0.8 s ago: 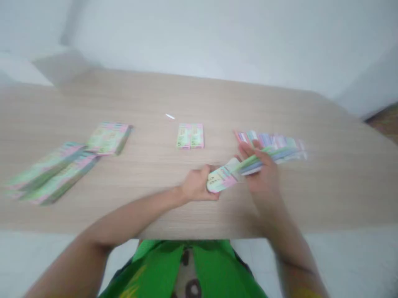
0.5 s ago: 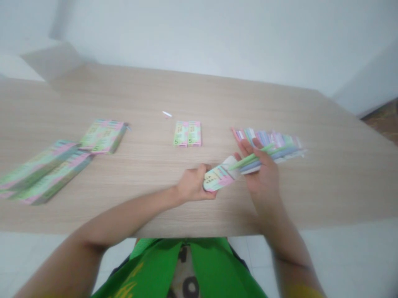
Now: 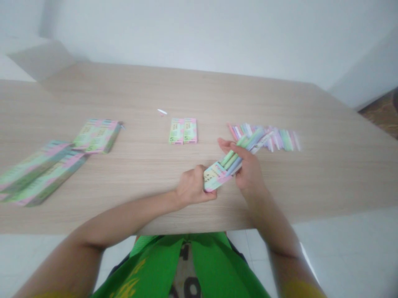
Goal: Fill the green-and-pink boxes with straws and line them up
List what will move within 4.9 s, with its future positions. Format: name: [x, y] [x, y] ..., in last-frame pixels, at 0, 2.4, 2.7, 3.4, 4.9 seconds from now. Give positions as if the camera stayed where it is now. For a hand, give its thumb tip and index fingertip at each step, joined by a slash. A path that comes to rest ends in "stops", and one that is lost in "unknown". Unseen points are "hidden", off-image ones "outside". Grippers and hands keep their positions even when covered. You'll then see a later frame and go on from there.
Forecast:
green-and-pink box: [216, 176] [192, 156] [181, 146] [179, 147] [177, 147]
bunch of green and blue straws: [243, 149] hidden [181, 121] [180, 125] hidden
left hand: [211, 188]/[205, 170] [199, 165]/[186, 150] [190, 151]/[173, 139] [189, 149]/[173, 141] [192, 152]/[178, 142]

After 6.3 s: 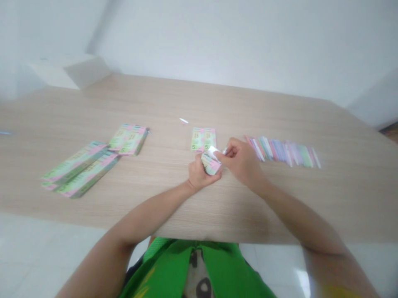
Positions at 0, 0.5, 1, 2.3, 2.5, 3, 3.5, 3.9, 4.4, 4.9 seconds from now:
left hand: [221, 170]/[206, 155] [222, 173]/[210, 157] [220, 171]/[208, 156] [216, 165]/[200, 147] [218, 165]/[200, 147] [216, 166]/[201, 149] [219, 175]/[227, 170] [221, 175]/[224, 166] [223, 174]/[215, 156] [223, 170]/[202, 147]
right hand: [218, 153]/[229, 156] [223, 163]/[223, 166] [226, 164]/[218, 161] [219, 152]/[212, 151] [219, 155]/[220, 145] [219, 140]/[210, 135] [226, 149]/[212, 147] [226, 150]/[214, 146] [220, 153]/[214, 144] [223, 152]/[214, 144]

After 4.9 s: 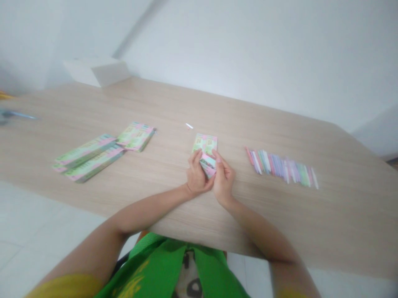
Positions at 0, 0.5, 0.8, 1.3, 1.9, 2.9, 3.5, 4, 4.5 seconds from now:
left hand: [218, 175]/[201, 151] [220, 180]/[206, 150] [217, 174]/[202, 150] [218, 175]/[205, 150] [219, 176]/[211, 153] [215, 171]/[204, 151] [216, 173]/[213, 156] [216, 173]/[205, 153] [217, 174]/[206, 149]
right hand: [219, 158]/[212, 150] [214, 161]/[212, 151] [212, 166]/[208, 153] [210, 162]/[207, 152] [220, 153]/[217, 150] [214, 160]/[223, 151] [219, 152]/[209, 148] [214, 154]/[210, 150] [213, 156]/[210, 152]

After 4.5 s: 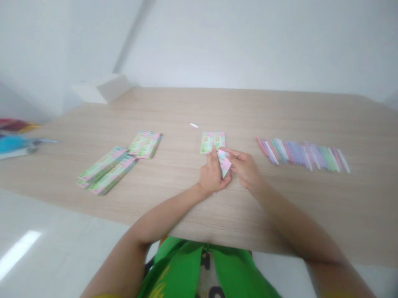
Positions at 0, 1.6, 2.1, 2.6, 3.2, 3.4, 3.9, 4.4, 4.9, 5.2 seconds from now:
green-and-pink box: [224, 163] [216, 155] [233, 145] [228, 146] [232, 145] stops
green-and-pink box: [150, 145] [150, 145] [150, 145] [150, 145] [150, 145] [147, 144] [170, 164] [183, 158] [205, 158] [218, 164]
left hand: [230, 171]/[214, 147] [199, 149]/[188, 136] [201, 152]/[203, 150] [199, 156]/[204, 149] [170, 141]/[168, 145] [158, 145]/[156, 150] [169, 178]/[161, 172] [179, 171]/[167, 162] [200, 173]/[195, 159] [219, 171]/[215, 160]
right hand: [223, 154]/[219, 149] [230, 154]/[226, 148] [241, 149]/[236, 149] [240, 145]/[237, 147] [235, 159]/[230, 159] [232, 160]/[226, 160] [231, 160]/[226, 160] [239, 156]/[237, 156] [282, 149]/[284, 154] [281, 151]/[286, 150]

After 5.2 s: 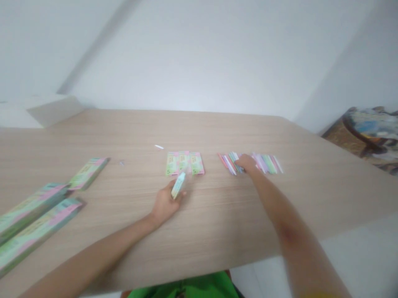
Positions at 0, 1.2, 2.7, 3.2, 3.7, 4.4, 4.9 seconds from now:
green-and-pink box: [179, 185] [180, 194] stops
bunch of pink and purple straws: hidden hidden [217, 166] [237, 151] [244, 156] [229, 157] [230, 155]
left hand: [183, 191]/[180, 180] [186, 196]/[181, 188] [186, 198]/[180, 189] stops
right hand: [237, 162]/[241, 161] [222, 166]/[222, 164] [217, 172]/[220, 168] [231, 158]/[232, 159] [237, 158]/[236, 162] [225, 165]/[229, 164] [229, 161]/[232, 163]

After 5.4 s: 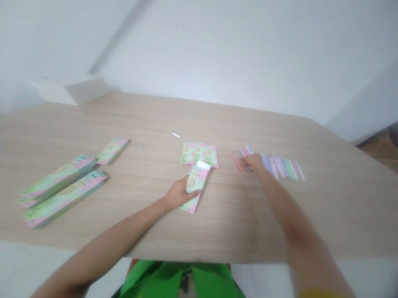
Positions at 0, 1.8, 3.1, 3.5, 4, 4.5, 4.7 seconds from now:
green-and-pink box: [195, 188] [196, 187] [202, 187] [216, 192] [217, 197] [212, 190] [213, 186]
bunch of pink and purple straws: [246, 154] [246, 175] hidden [252, 178] [253, 180] [244, 173] [240, 167]
left hand: [199, 191]/[196, 179] [200, 191]/[195, 181] [205, 200]/[194, 190] [205, 206]/[204, 191] [206, 210]/[206, 192] [208, 200]/[204, 183] [209, 199]/[203, 180]
right hand: [242, 159]/[246, 163] [239, 172]/[236, 169] unknown

